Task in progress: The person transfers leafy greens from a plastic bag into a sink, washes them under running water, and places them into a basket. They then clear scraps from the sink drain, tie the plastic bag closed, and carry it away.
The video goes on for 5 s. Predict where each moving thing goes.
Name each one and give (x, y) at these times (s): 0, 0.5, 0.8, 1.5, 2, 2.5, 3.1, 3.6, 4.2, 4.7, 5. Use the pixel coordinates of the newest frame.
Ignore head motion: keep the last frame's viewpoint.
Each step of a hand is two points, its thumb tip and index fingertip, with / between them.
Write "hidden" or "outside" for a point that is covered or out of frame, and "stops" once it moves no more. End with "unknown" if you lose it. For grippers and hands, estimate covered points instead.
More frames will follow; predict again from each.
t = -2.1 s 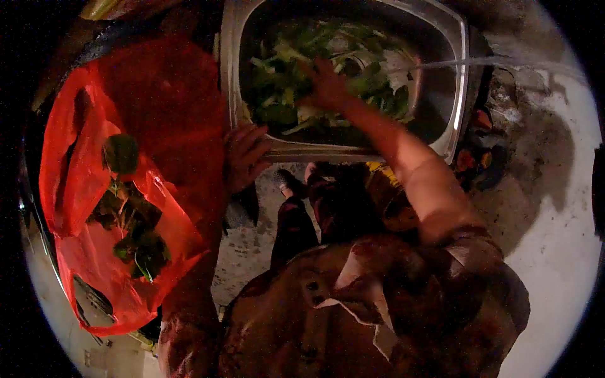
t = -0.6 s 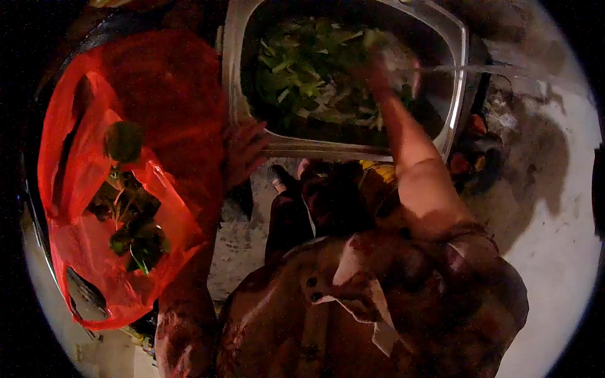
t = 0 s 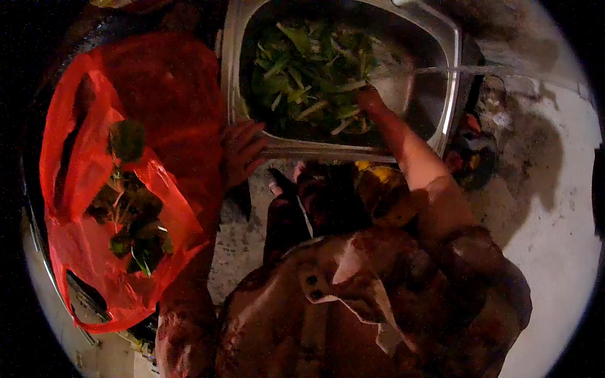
handful of leafy greens: (336, 77) (345, 75) (342, 83) (419, 105) (449, 186) (423, 302) (369, 284) hidden hidden hidden hidden
handful of leafy greens: hidden hidden hidden (321, 75) (321, 75) (321, 75) (321, 75) (336, 80) (338, 74) (332, 75) (341, 78)
left hand: (260, 161)/(266, 141) (259, 163)/(262, 143) (264, 160)/(268, 140) (262, 159)/(267, 139) (256, 154)/(259, 138) (260, 155)/(262, 137) (264, 155)/(267, 138) (268, 155)/(274, 139) (268, 162)/(274, 141) stops
right hand: (351, 95)/(355, 88) (360, 57)/(375, 43) (323, 116)/(309, 85) (417, 93)/(409, 89) (443, 163)/(441, 149) (411, 293)/(417, 294) (403, 256)/(412, 257) (378, 78)/(400, 73) (348, 74)/(360, 58) (339, 85)/(352, 66) (378, 81)/(394, 68)

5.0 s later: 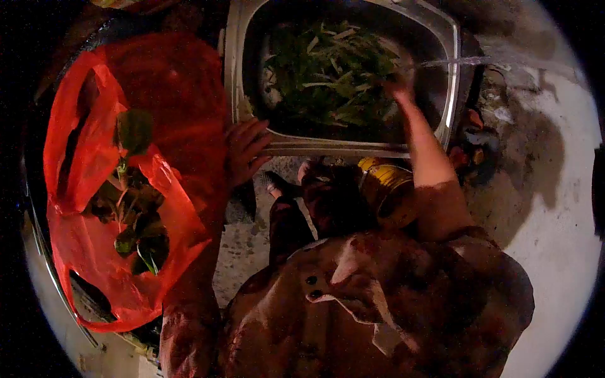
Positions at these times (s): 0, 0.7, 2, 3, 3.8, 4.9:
handful of leafy greens: (336, 74) (326, 68) (344, 80) (341, 76) (362, 68) (436, 240)
left hand: (266, 159)/(270, 139) (269, 158)/(271, 139) (266, 158)/(270, 137) (266, 159)/(269, 138) (266, 158)/(270, 137) (259, 145)/(263, 130)
right hand: (374, 75)/(390, 61) (347, 72)/(353, 53) (382, 83)/(393, 73) (394, 78)/(402, 66) (376, 82)/(392, 73) (444, 260)/(452, 248)

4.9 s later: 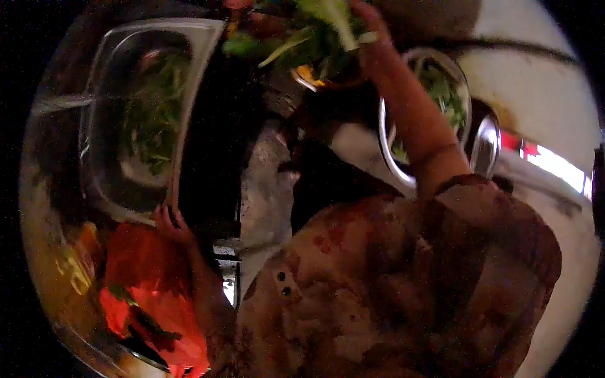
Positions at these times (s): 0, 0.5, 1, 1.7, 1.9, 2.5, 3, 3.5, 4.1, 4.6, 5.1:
handful of leafy greens: (312, 38) (435, 100) (435, 100) hidden hidden hidden hidden hidden hidden hidden hidden
handful of leafy greens: (156, 113) (156, 113) (156, 113) (145, 134) (156, 139) (168, 126) (136, 144) (146, 172) (141, 128) (171, 94) (155, 117)
right hand: (364, 26)/(353, 7) (422, 98)/(430, 96) (343, 47)/(343, 42) (154, 115)/(148, 103) (148, 93)/(139, 83) (171, 90)/(162, 80) (136, 110)/(137, 98) (156, 164)/(142, 164) (169, 180)/(156, 186) (161, 70)/(151, 66) (182, 111)/(166, 109)

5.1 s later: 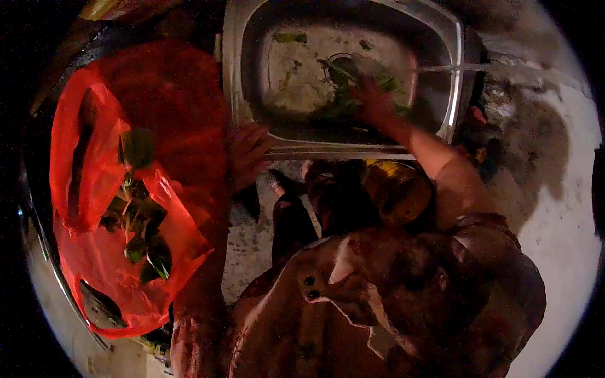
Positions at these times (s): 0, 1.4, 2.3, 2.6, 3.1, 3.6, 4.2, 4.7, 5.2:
red plastic bag: (138, 184) (138, 184) (138, 184) (138, 184) (138, 184) (138, 184) (138, 184) (138, 184) (138, 145)
handful of leafy greens: (359, 94) (445, 279) hidden hidden hidden hidden hidden hidden hidden
bunch of leafy greens: hidden hidden (99, 269) (99, 269) (95, 182) (48, 251) hidden (299, 114) (299, 114)
left hand: (268, 164)/(272, 142) (276, 179)/(285, 164) (170, 301)/(159, 306) (192, 304)/(180, 305) (251, 296)/(242, 295) (236, 295)/(227, 291) (203, 298)/(194, 294) (191, 325)/(177, 325) (156, 289)/(142, 290)
right hand: (358, 117)/(356, 92) (440, 280)/(448, 278) (220, 321)/(201, 310) (119, 212)/(86, 160) (118, 180)/(107, 151) (83, 195)/(68, 161) unknown

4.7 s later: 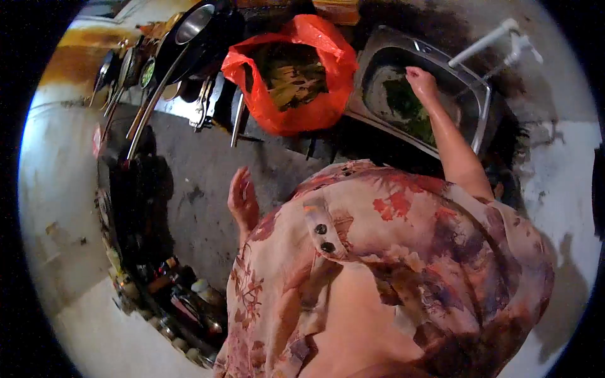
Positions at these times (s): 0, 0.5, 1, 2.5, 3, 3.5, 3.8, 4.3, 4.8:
bunch of long-stemmed leafy greens: (293, 80) (293, 80) (290, 79) (418, 85) (395, 101) (386, 104) (378, 90) (399, 105) (388, 104)
left hand: (251, 183)/(243, 170) (262, 133)/(257, 122) (245, 138)/(239, 134) (358, 152)/(367, 136) (336, 116)/(345, 103) (338, 115)/(348, 104) (340, 115)/(351, 103) (339, 115)/(348, 102) (343, 109)/(351, 99)
right hand: (403, 75)/(406, 67) (297, 118)/(274, 95) (289, 92)/(276, 76) (422, 104)/(437, 86) (409, 108)/(426, 103) (416, 114)/(426, 110) (361, 91)/(375, 79) (423, 114)/(432, 110) (409, 111)/(411, 101)

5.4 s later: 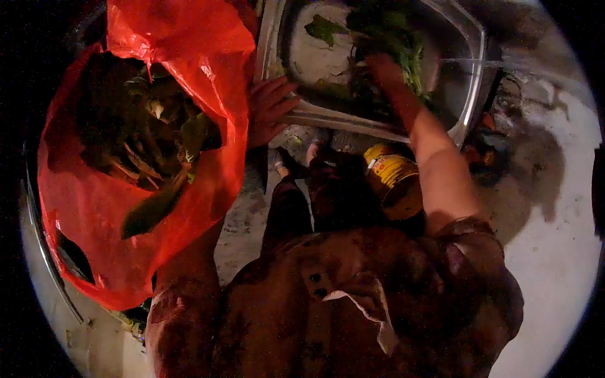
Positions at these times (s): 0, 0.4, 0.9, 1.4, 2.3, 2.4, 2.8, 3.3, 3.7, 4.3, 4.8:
bunch of long-stemmed leafy greens: (388, 57) (388, 58) (384, 54) (355, 47) (345, 55) (345, 55) (345, 56) (337, 57) (340, 54) (350, 58) (346, 51)
left hand: (283, 122)/(297, 96) (273, 117)/(289, 91) (281, 112)/(294, 85) (275, 114)/(290, 88) stops
right hand: (371, 70)/(369, 58) (398, 76)/(410, 73) (325, 63)/(330, 58) (354, 53)/(370, 49) (395, 57)/(395, 60) (392, 58)/(394, 61) (407, 62)/(406, 68) (377, 64)/(379, 54) (378, 61)/(379, 60) (408, 72)/(405, 70) (394, 60)/(389, 65)

